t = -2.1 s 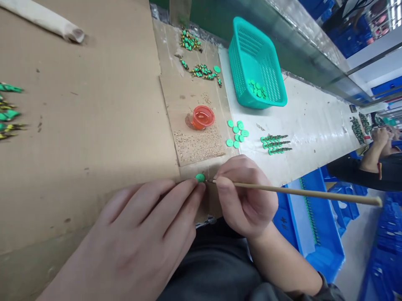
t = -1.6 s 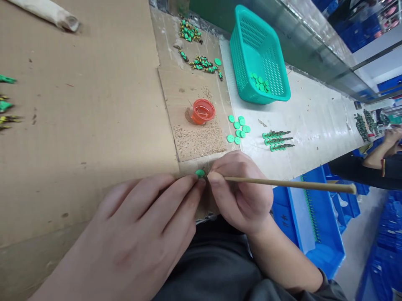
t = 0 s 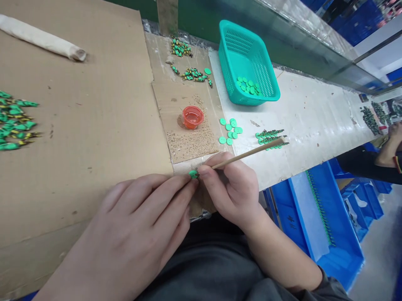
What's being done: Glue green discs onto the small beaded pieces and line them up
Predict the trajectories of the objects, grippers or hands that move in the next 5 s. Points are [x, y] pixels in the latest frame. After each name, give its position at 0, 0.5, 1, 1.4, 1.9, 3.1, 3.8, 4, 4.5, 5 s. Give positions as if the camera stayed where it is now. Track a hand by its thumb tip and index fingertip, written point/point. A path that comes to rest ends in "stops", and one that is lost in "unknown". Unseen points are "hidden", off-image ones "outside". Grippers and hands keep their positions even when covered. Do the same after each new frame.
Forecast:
wooden glue stick with needle tip: [237, 157] [273, 152] [236, 197] [219, 212] [227, 215] [252, 286] [253, 206] [272, 171] [246, 160] [248, 161]
green disc: [193, 174] [193, 173] [191, 179] [192, 183] stops
green and gold beaded piece: hidden hidden hidden hidden hidden outside [185, 233] [191, 198] [198, 181] [200, 183]
left hand: [184, 208]/[196, 187] [184, 206]/[198, 187] [170, 211]/[193, 208] unknown
right hand: [200, 169]/[204, 183] [240, 155]/[230, 161] [207, 184]/[200, 188] [190, 196]/[187, 203] [197, 199]/[199, 207] outside [258, 193]/[246, 168] [266, 176]/[271, 180] [236, 175]/[237, 176] [238, 176]/[238, 180]

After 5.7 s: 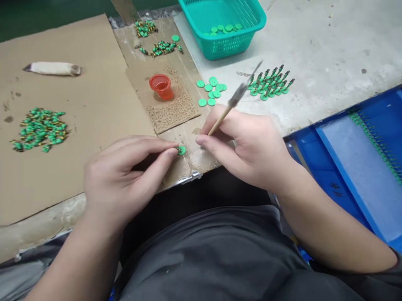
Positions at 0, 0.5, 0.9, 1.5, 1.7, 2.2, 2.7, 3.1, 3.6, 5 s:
wooden glue stick with needle tip: [220, 120] [201, 126] [200, 127] [186, 131] [215, 113] [194, 115] [190, 119] [178, 117] [255, 103] [309, 155]
green disc: [182, 150] [182, 150] [182, 150] [182, 150] [182, 150] [182, 150] [182, 150] [182, 150] [182, 150] [251, 98]
green and gold beaded piece: [178, 150] [180, 152] [179, 154] [179, 152] [180, 151] [180, 150] [180, 150] [180, 152] [178, 149] [263, 85]
left hand: [175, 151]/[177, 153] [174, 149]/[178, 152] [174, 148]/[179, 151] [173, 151]/[179, 154] [175, 151]/[179, 152] [174, 154]/[177, 150] [175, 154]/[179, 151] [175, 151]/[177, 153] [175, 156]/[180, 147] [270, 79]/[253, 94]
right hand: [195, 140]/[200, 144] [170, 145]/[189, 154] [168, 145]/[185, 152] [165, 144]/[170, 152] [179, 130]/[196, 148] [163, 133]/[184, 150] [160, 144]/[179, 151] [157, 135]/[169, 146] [214, 109]/[224, 133] [290, 152]/[285, 169]

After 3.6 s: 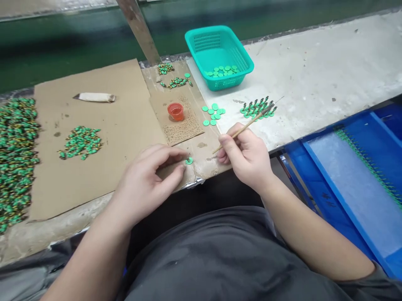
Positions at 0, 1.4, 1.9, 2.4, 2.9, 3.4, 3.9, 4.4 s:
wooden glue stick with needle tip: [243, 129] [290, 165] [297, 164] [292, 153] [281, 160] [259, 160] [220, 158] [240, 122]
green disc: [189, 161] [249, 119] hidden hidden hidden hidden hidden hidden
green and gold beaded piece: [187, 159] [252, 113] hidden hidden hidden hidden hidden hidden
left hand: [185, 164]/[188, 158] [256, 110]/[245, 118] [254, 110]/[248, 116] [207, 105]/[199, 112] [219, 112]/[210, 110] [162, 156]/[167, 157] [141, 182]/[148, 167] [176, 158]/[179, 157]
right hand: [216, 133]/[223, 147] [274, 163]/[272, 176] [284, 161]/[281, 175] [289, 156]/[268, 165] [280, 170]/[256, 170] [254, 172]/[246, 146] [217, 158]/[207, 157] [212, 116]/[200, 115]

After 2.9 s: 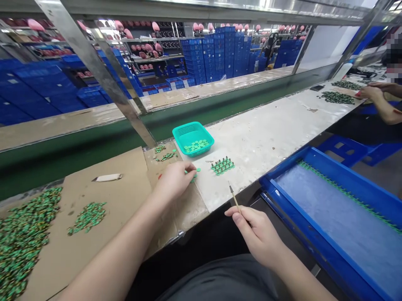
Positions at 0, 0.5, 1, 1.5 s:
wooden glue stick with needle tip: [236, 204] [223, 207] [189, 212] [197, 188]
left hand: [197, 173]/[192, 172] [154, 217]/[159, 217] [135, 246]/[143, 230] [165, 217]/[168, 215]
right hand: [233, 213]/[223, 216] [216, 218]/[216, 197] [187, 213]/[182, 213] [183, 185]/[178, 184]

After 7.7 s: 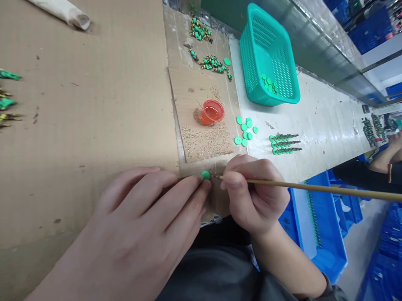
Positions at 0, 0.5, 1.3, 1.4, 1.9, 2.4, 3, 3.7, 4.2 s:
wooden glue stick with needle tip: [292, 186] [278, 201] [241, 218] [244, 221] [247, 225] [238, 216] [277, 169] [265, 165] [275, 178]
green disc: [205, 175] [204, 178] [204, 183] stops
left hand: [187, 217]/[207, 191] [199, 207]/[214, 191] unknown
right hand: [228, 176]/[232, 197] [246, 178]/[234, 182] [208, 203]/[212, 207] [213, 204]/[215, 209] [221, 205]/[219, 214] [251, 195]/[243, 172] [266, 181]/[274, 179] [255, 181]/[255, 184] [257, 193]/[255, 200]

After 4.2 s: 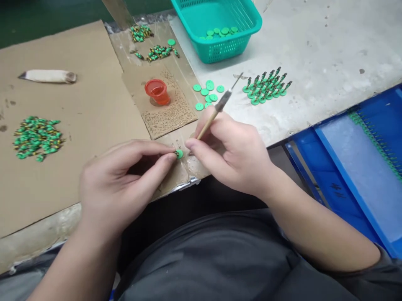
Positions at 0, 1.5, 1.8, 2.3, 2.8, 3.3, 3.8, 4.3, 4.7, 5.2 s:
wooden glue stick with needle tip: [209, 124] [192, 132] [187, 131] [198, 120] [185, 116] [163, 123] [182, 114] [152, 123] [231, 110] [220, 125]
green disc: [179, 154] [179, 154] [179, 154] [179, 154] [179, 154] [179, 154] [179, 154] [177, 155] [175, 155] [141, 209]
green and gold beaded piece: [177, 153] [177, 155] [178, 156] [176, 154] [177, 154] [177, 153] [177, 153] [171, 154] [166, 155] [84, 212]
left hand: [172, 154]/[174, 154] [172, 154]/[174, 153] [171, 155]/[174, 154] [170, 155]/[172, 155] [169, 154]/[171, 152] [169, 155]/[173, 155] [168, 154]/[171, 154] [169, 156]/[172, 156] [157, 154]/[162, 156] unknown
right hand: [186, 143]/[194, 151] [171, 152]/[172, 150] [173, 150]/[169, 155] [184, 141]/[184, 150] [174, 139]/[177, 148] [169, 144]/[154, 145] [171, 139]/[179, 151] [165, 143]/[163, 154] [198, 128]/[207, 134] [190, 137]/[204, 147]

